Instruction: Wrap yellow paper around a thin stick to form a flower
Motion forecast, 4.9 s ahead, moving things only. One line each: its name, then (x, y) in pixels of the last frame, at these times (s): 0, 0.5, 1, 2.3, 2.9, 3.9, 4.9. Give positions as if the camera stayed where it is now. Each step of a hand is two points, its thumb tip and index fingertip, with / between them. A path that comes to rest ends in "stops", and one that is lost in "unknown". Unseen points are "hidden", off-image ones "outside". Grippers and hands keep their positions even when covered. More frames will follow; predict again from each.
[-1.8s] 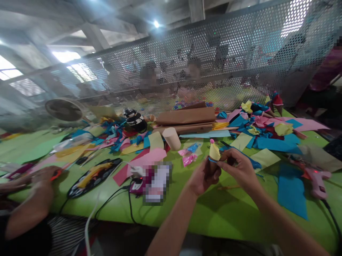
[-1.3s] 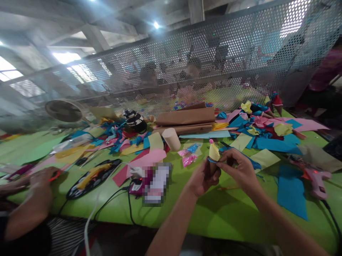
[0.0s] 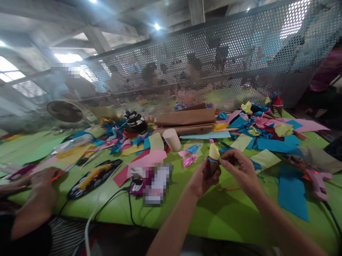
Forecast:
yellow paper swirl with pink tip on a brown cone: (213, 157) (216, 157) (216, 157) (213, 157) (215, 158) (221, 157) (221, 157)
left hand: (210, 156)/(217, 167) (211, 157)/(217, 166) (210, 157)/(216, 166) (210, 157)/(218, 170) (211, 157)/(217, 167) (216, 160)/(218, 159) (214, 160)/(218, 162)

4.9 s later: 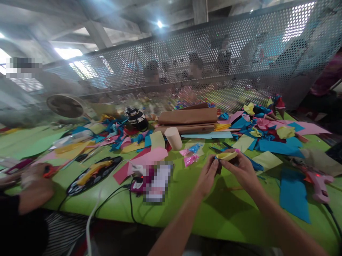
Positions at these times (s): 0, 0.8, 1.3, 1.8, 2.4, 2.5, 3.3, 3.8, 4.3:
left hand: (217, 160)/(220, 162) (220, 161)/(217, 154) (220, 163)/(217, 154) (221, 163)/(215, 154) (223, 163)/(220, 157) (223, 163)/(221, 160) (223, 164)/(220, 159) stops

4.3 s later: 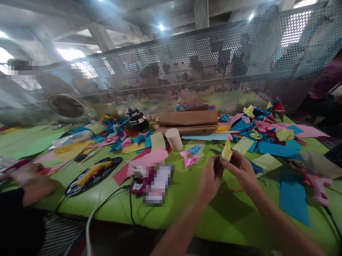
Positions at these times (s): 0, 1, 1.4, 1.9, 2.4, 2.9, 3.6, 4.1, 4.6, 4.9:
yellow paper swirl with pink tip on a brown cone: (226, 154) (227, 155) (228, 154) (229, 156) (225, 153) (221, 155) (219, 156) (221, 156) (219, 156) (218, 157)
left hand: (223, 166)/(222, 159) (221, 167)/(221, 159) (221, 167)/(221, 159) (219, 167)/(221, 159) (221, 164)/(219, 157) (217, 159)/(219, 161) (216, 157)/(218, 166) (218, 160)/(220, 162) (214, 158)/(217, 167) (212, 156)/(214, 168)

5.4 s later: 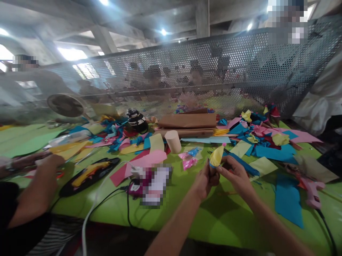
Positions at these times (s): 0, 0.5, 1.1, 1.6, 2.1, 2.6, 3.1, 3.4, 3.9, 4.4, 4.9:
right hand: (217, 167)/(216, 164) (217, 167)/(216, 164) (217, 168)/(216, 164) (216, 168)/(215, 163) (218, 167)/(216, 163) (219, 165)/(216, 163) (220, 165)/(217, 163) (218, 165)/(216, 164) (224, 160)/(222, 160) (225, 161)/(222, 159) (225, 161)/(224, 163)

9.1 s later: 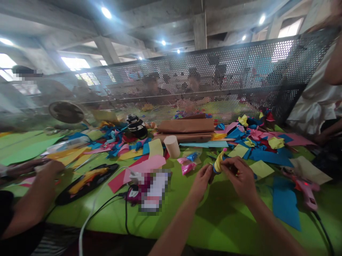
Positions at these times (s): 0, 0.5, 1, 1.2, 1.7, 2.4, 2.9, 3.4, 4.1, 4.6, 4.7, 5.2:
left hand: (212, 166)/(213, 174) (211, 165)/(212, 174) (209, 165)/(213, 174) (209, 165)/(213, 174) (208, 164)/(212, 173) (208, 163)/(211, 172) (206, 163)/(210, 171) (206, 163)/(210, 171) (207, 163)/(211, 171) (210, 165)/(212, 173) (210, 165)/(213, 174) (208, 165)/(215, 165)
right hand: (224, 165)/(222, 165) (223, 166)/(223, 169) (223, 166)/(224, 169) (223, 166)/(223, 169) (223, 167)/(223, 168) (222, 167)/(221, 168) (222, 170)/(218, 170) (223, 169)/(221, 167) (223, 168)/(220, 167) (221, 173)/(218, 173) stops

